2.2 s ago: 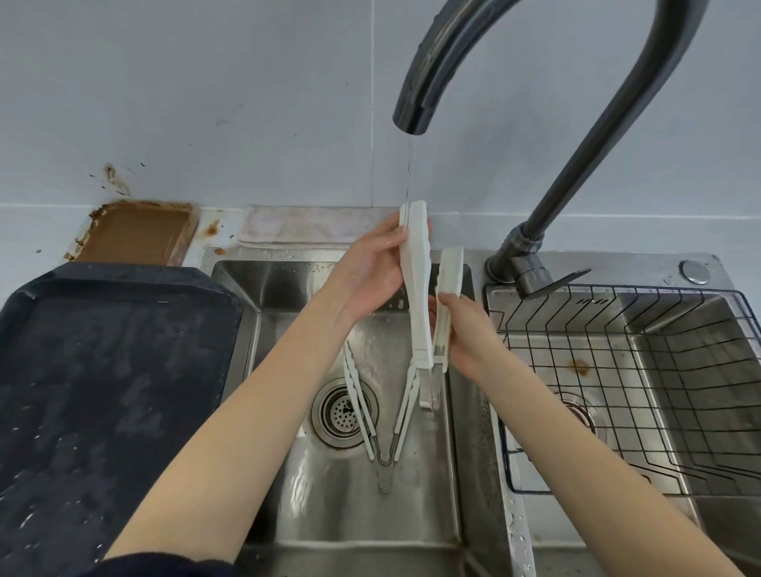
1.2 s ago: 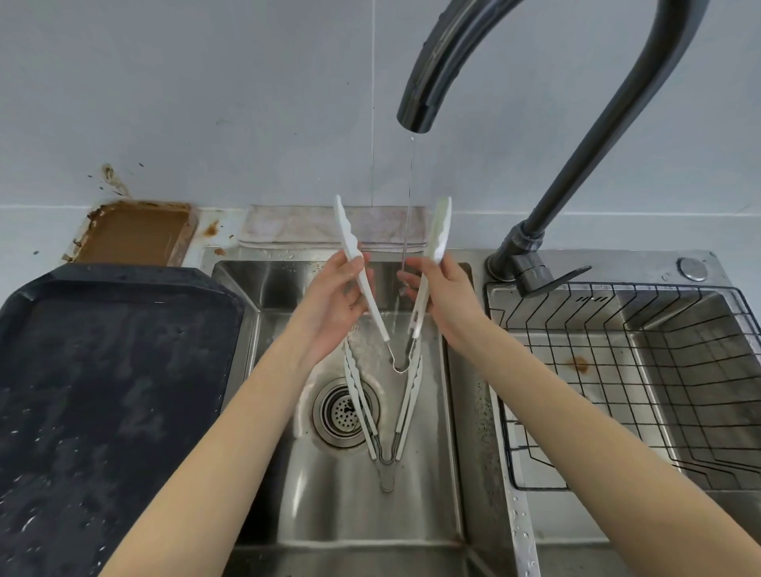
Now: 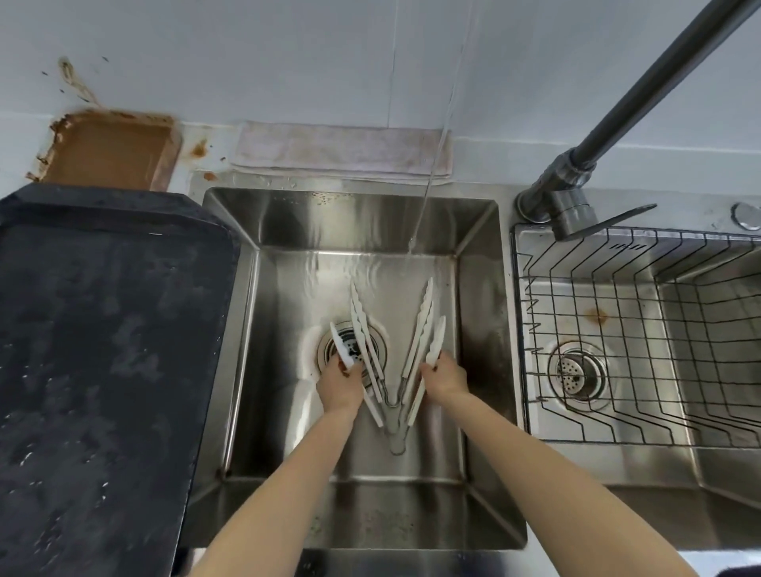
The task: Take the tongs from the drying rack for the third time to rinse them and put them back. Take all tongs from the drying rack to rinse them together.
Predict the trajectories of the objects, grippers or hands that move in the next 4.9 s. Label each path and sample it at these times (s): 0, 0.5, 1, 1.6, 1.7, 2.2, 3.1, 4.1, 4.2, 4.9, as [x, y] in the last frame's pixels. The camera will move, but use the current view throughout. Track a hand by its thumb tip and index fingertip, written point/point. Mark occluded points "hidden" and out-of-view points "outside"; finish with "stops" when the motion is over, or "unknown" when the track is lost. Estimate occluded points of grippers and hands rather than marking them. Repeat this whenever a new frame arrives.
white tongs: [391, 381] [392, 374] [391, 375] [382, 379] [379, 378] [412, 335] [443, 292] [449, 273] [441, 281] [405, 279]
nested white tongs: [392, 351] [392, 351] [392, 351] [383, 347] [376, 344] [416, 292] [457, 239] [460, 226] [449, 231] [397, 242]
left hand: [357, 360]/[353, 351] [362, 347]/[359, 344] [376, 342]/[366, 346] [374, 357]/[366, 352] [368, 355]/[365, 352] [410, 299]/[394, 281] [469, 157]/[449, 148] [454, 83]/[431, 157] [401, 108]/[399, 175] [292, 150]/[335, 194]
right hand: [425, 362]/[431, 362] [420, 348]/[430, 353] [407, 344]/[435, 342] [389, 358]/[418, 349] [385, 355]/[412, 347] [436, 312]/[435, 303] [448, 256]/[453, 264] [462, 239]/[461, 259] [453, 247]/[452, 248] [410, 163]/[408, 164]

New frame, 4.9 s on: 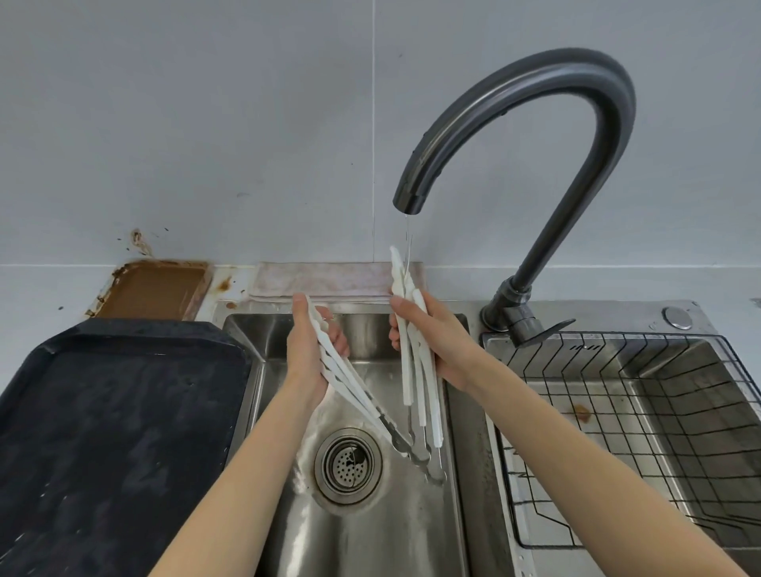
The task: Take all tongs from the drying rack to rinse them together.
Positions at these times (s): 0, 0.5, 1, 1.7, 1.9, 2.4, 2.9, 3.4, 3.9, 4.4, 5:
white tongs: [386, 387] [397, 393] [394, 397] [383, 368] [399, 374] [421, 360] [409, 377] [408, 389] [397, 383] [396, 387] [390, 411]
nested white tongs: [380, 355] [389, 372] [385, 377] [377, 338] [397, 341] [427, 334] [413, 353] [411, 354] [396, 351] [397, 355] [390, 374]
left hand: [298, 290]/[330, 321] [322, 313]/[351, 317] [317, 324]/[341, 319] [338, 300]/[345, 294] [370, 305]/[376, 299] [425, 282]/[418, 279] [395, 301]/[392, 301] [396, 345]/[399, 341] [376, 337]/[373, 337] [378, 338]/[374, 338] [371, 359]/[369, 357]
right hand: [384, 299]/[383, 298] [400, 328]/[401, 276] [395, 341]/[395, 285] [406, 266]/[401, 276] [433, 275]/[422, 286] [478, 295]/[469, 294] [454, 313]/[448, 314] [448, 299]/[447, 303] [542, 350]/[538, 344] [540, 319]/[541, 305] [421, 366]/[440, 359]

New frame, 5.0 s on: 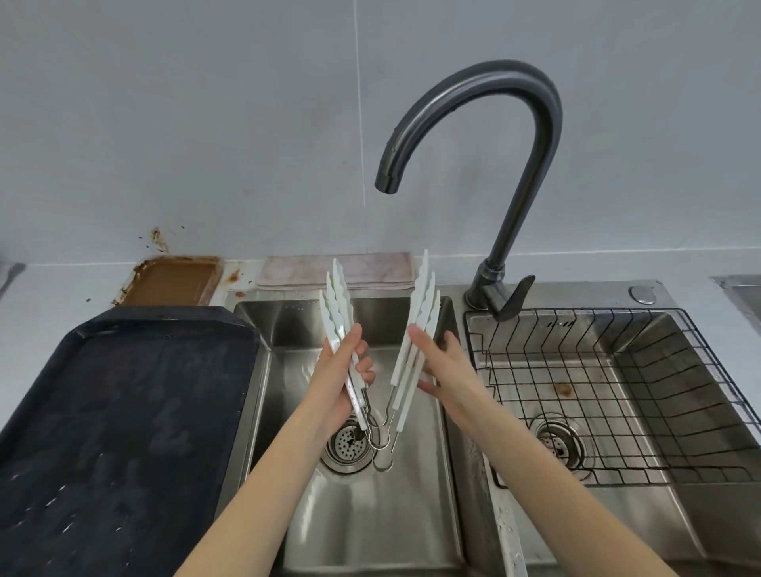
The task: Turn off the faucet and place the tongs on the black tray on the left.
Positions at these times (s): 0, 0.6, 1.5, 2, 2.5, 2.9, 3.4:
white tongs: [380, 369] [385, 476] [304, 446] [181, 445] [153, 438] stops
nested white tongs: [379, 337] [386, 446] [303, 406] [185, 410] [160, 404] [166, 408] [161, 403]
left hand: [363, 324]/[361, 322] [378, 425]/[384, 431] [277, 405]/[282, 393] [164, 399]/[173, 396] [141, 400]/[137, 401] [147, 403]/[121, 391] [129, 398]/[119, 376]
right hand: [404, 327]/[425, 329] [400, 431]/[399, 438] [316, 391]/[319, 393] [197, 401]/[205, 396] [178, 406]/[186, 404] [184, 398]/[226, 385] [197, 394]/[208, 384]

